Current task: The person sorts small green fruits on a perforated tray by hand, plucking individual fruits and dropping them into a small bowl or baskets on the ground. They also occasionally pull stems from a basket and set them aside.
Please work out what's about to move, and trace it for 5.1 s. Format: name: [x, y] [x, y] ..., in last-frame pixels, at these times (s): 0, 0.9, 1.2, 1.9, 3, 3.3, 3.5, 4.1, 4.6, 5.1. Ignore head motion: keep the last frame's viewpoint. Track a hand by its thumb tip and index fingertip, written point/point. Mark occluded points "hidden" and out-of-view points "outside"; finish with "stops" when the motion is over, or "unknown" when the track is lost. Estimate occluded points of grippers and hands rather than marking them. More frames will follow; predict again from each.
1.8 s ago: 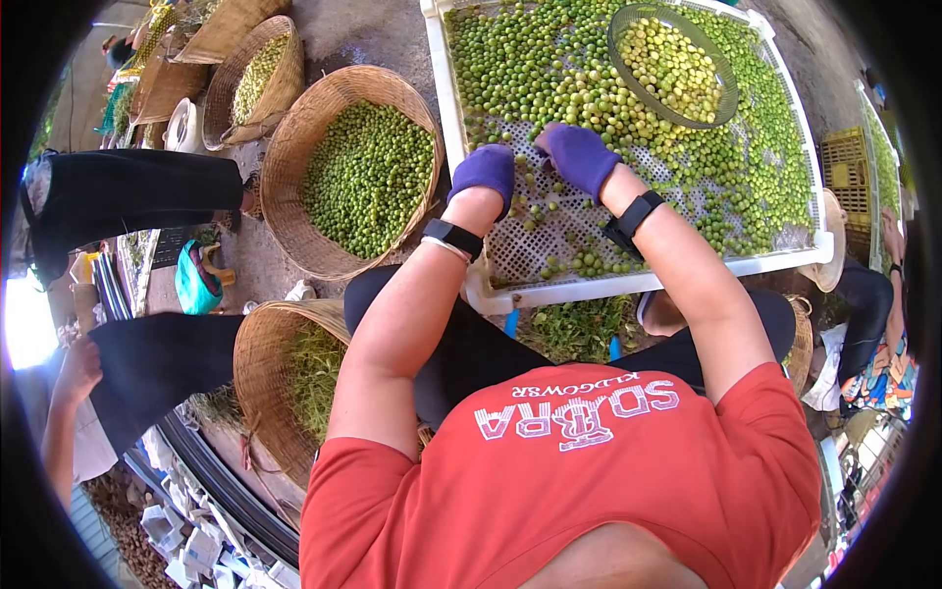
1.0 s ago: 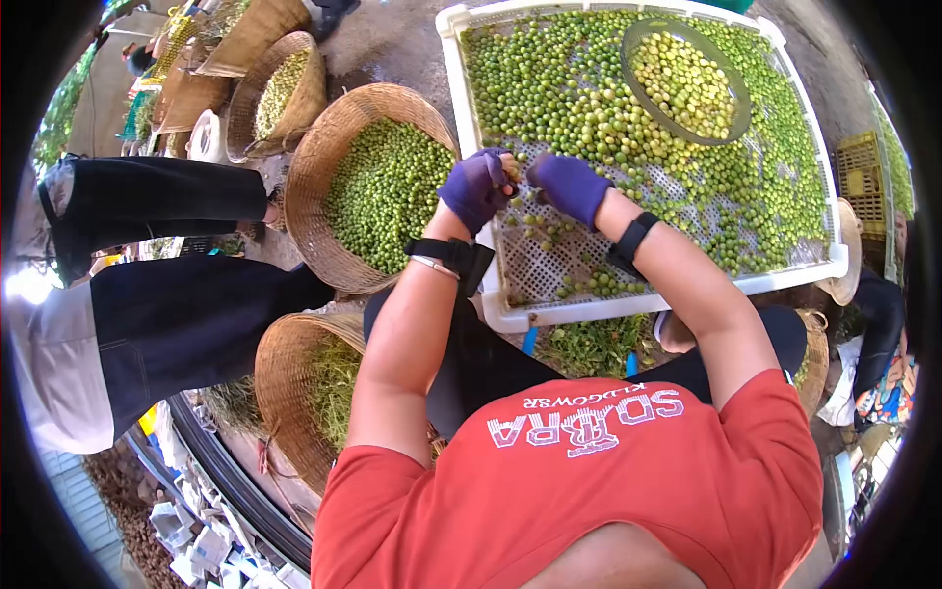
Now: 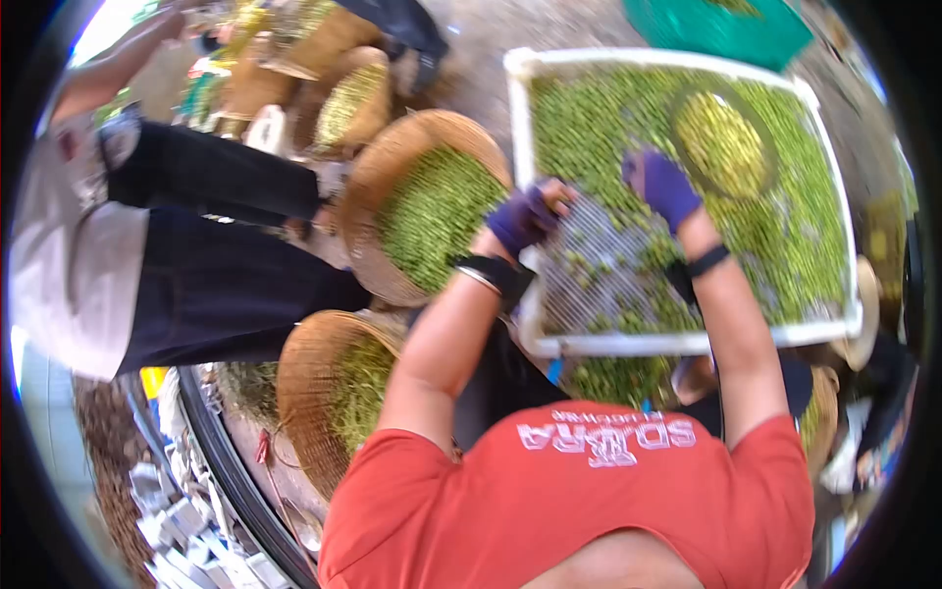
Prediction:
handful of small green fruits: [561, 203] hidden hidden [566, 206] [584, 222] [589, 226] [597, 229] [603, 244] [607, 258] [719, 167]
left hand: [560, 187]/[571, 200] [543, 234]/[554, 220] [553, 229]/[552, 230] [568, 190]/[575, 193] [560, 225]/[561, 222] [597, 228]/[599, 225] [596, 234]/[603, 234] [600, 270]/[599, 269] [616, 252]/[617, 251] [723, 148]/[718, 155]
right hand: [629, 169]/[629, 167] [577, 253]/[574, 246] [574, 250]/[573, 243] [585, 279]/[585, 274] [652, 200]/[645, 180] [630, 221]/[627, 219] [628, 226]/[627, 221] [646, 215]/[648, 209] [777, 216]/[778, 205] [889, 221]/[891, 214]

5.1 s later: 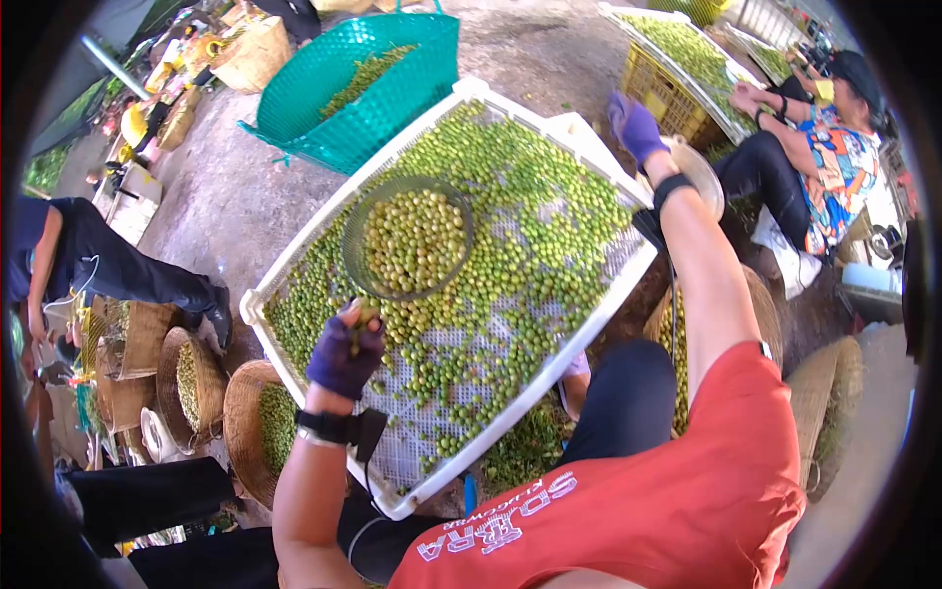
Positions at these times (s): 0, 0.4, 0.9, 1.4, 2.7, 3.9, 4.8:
handful of small green fruits: [364, 318] [396, 267] hidden hidden hidden hidden hidden
left hand: [351, 304]/[360, 306] [392, 255]/[392, 253] [368, 294]/[359, 275] [325, 362]/[323, 356] [393, 398]/[396, 388] [343, 376]/[347, 380] [339, 381]/[344, 383]
right hand: [612, 105]/[610, 94] outside unknown

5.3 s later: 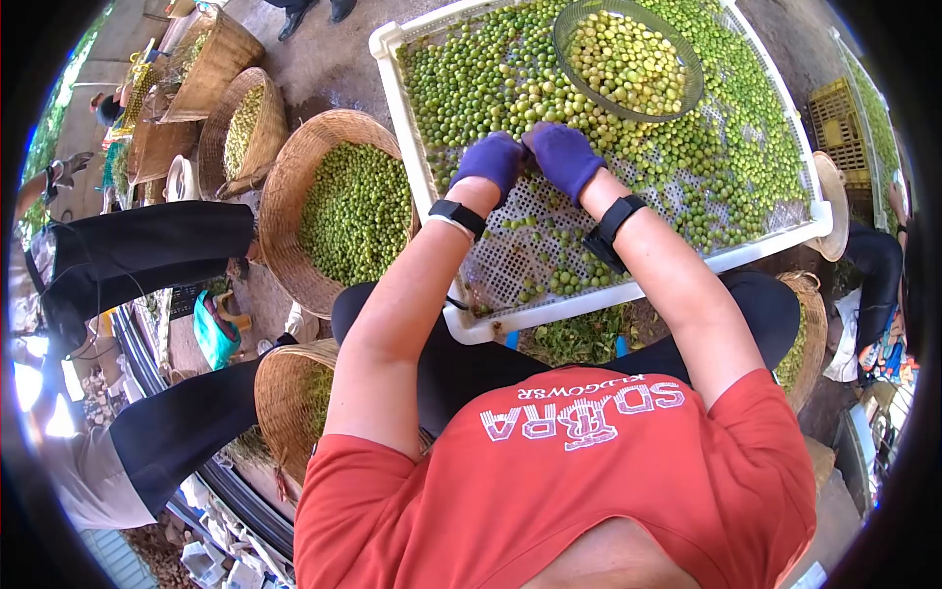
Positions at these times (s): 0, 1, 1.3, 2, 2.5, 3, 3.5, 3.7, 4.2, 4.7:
left hand: [511, 162]/[517, 160] [510, 178]/[516, 174] [507, 194]/[510, 183] [504, 134]/[501, 124] [493, 168]/[490, 164] [483, 120]/[490, 124] [494, 127]/[492, 120] [486, 130]/[487, 130] [489, 142]/[488, 137] [537, 169]/[547, 159]
right hand: [532, 146]/[531, 147] [528, 224]/[531, 219] [528, 145]/[524, 139] [522, 130]/[521, 127] [566, 102]/[561, 89] [528, 140]/[524, 138] [564, 145]/[560, 130] [553, 155]/[541, 143] [592, 96]/[582, 60] [580, 174]/[573, 151]

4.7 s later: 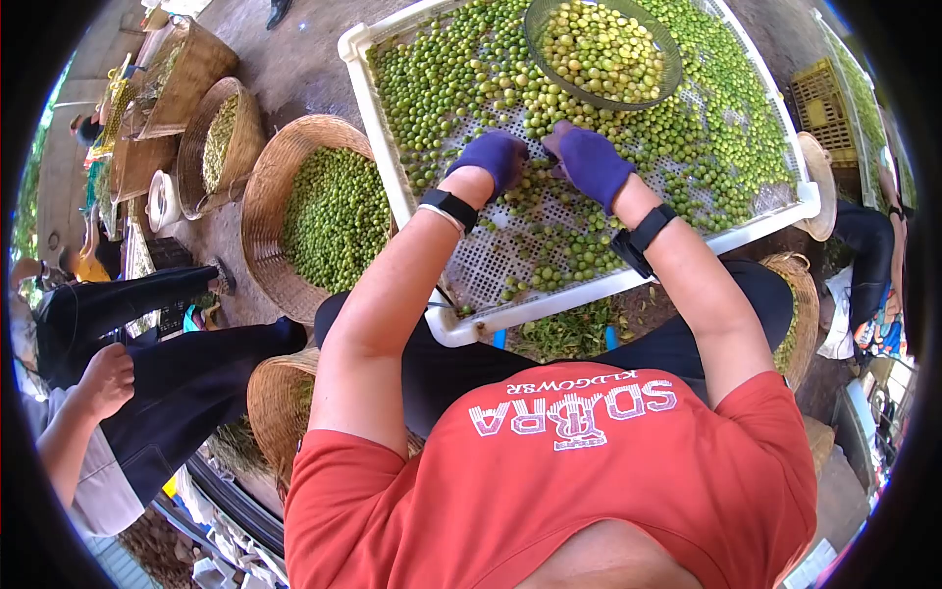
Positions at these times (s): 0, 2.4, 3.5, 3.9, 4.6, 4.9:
left hand: [513, 165]/[523, 153] [589, 80]/[587, 78] [498, 231]/[507, 214] [523, 176]/[527, 158] [495, 189]/[495, 184] [491, 204]/[491, 188]
right hand: [558, 167]/[549, 144] [643, 140]/[642, 132] [563, 198]/[563, 188] [551, 154]/[553, 148] [484, 142]/[487, 141] [493, 148]/[496, 146]

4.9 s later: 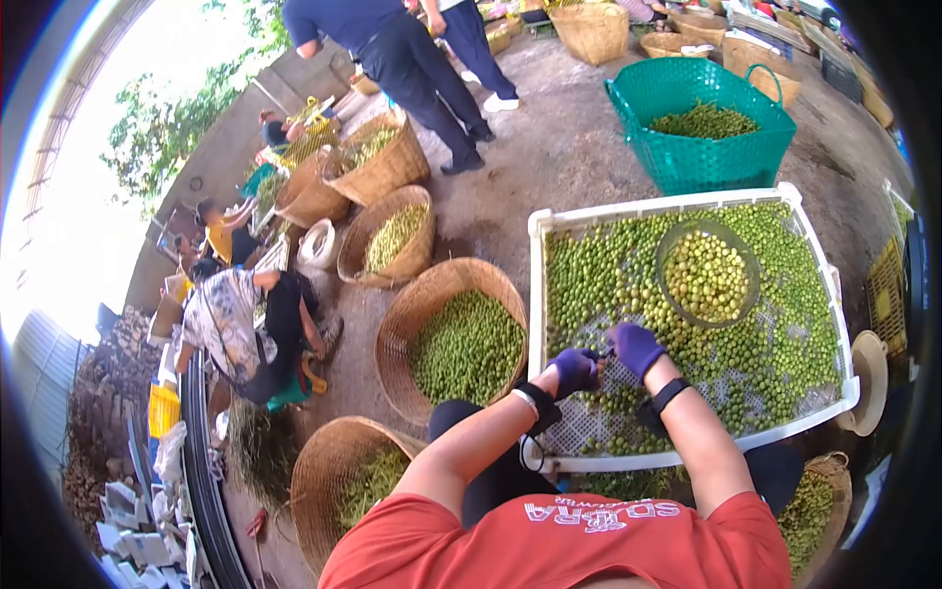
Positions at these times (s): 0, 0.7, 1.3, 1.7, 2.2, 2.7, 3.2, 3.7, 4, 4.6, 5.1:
handful of small green fruits: hidden hidden hidden hidden [594, 341] hidden hidden hidden [594, 299] [598, 290] [601, 283]
left hand: [598, 379]/[601, 367] [596, 343]/[599, 330] [594, 374]/[595, 367] [603, 386]/[611, 381] [598, 334]/[600, 343] [599, 311]/[596, 307] [599, 328]/[600, 320] [600, 292]/[602, 290] [590, 282]/[592, 286] [596, 315]/[598, 309] [604, 268]/[605, 273]
right hand: [613, 338]/[615, 337] [621, 315]/[621, 314] [599, 345]/[597, 343] [627, 317]/[627, 315] [633, 334]/[632, 332] [625, 312]/[622, 311] [611, 295]/[609, 294] [648, 300]/[646, 292] [638, 274]/[633, 272] [626, 311]/[623, 306] [628, 319]/[627, 319]

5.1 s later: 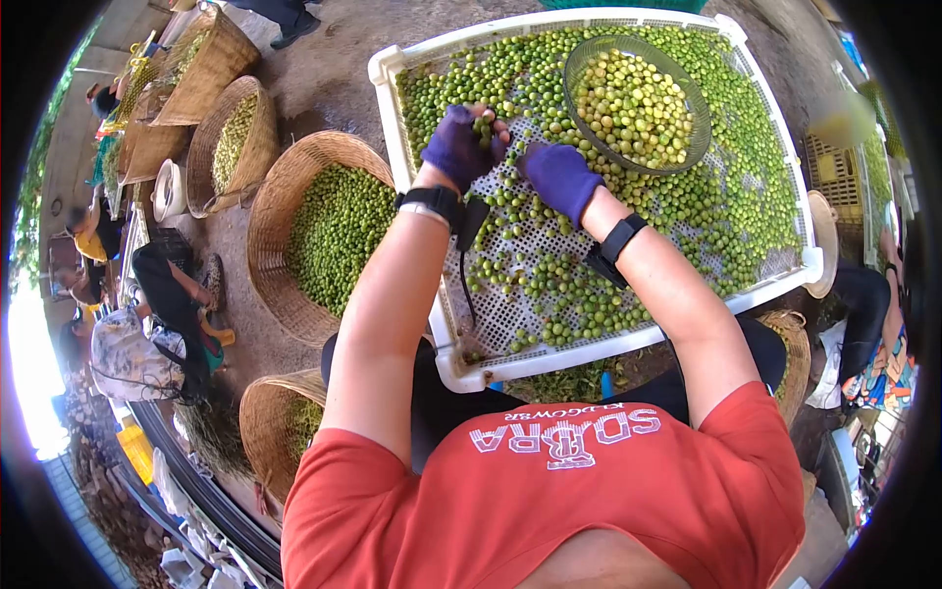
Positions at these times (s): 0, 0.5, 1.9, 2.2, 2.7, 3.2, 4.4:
round mesh bowl of yellowish fruits: [637, 106] [638, 102] [703, 127] stops
handful of small green fruits: [487, 128] hidden [569, 181] hidden hidden hidden [597, 220]
left hand: [488, 107]/[491, 114] [514, 119]/[508, 112] [562, 166]/[571, 164] [567, 185]/[561, 177] [557, 213]/[562, 198] [574, 216]/[576, 204] [605, 199]/[602, 215]
right hand: [535, 170]/[533, 169] [607, 151]/[615, 121] [748, 196]/[751, 190] [641, 200]/[639, 183] [610, 211]/[612, 203] [598, 183]/[595, 181] [641, 215]/[643, 208]

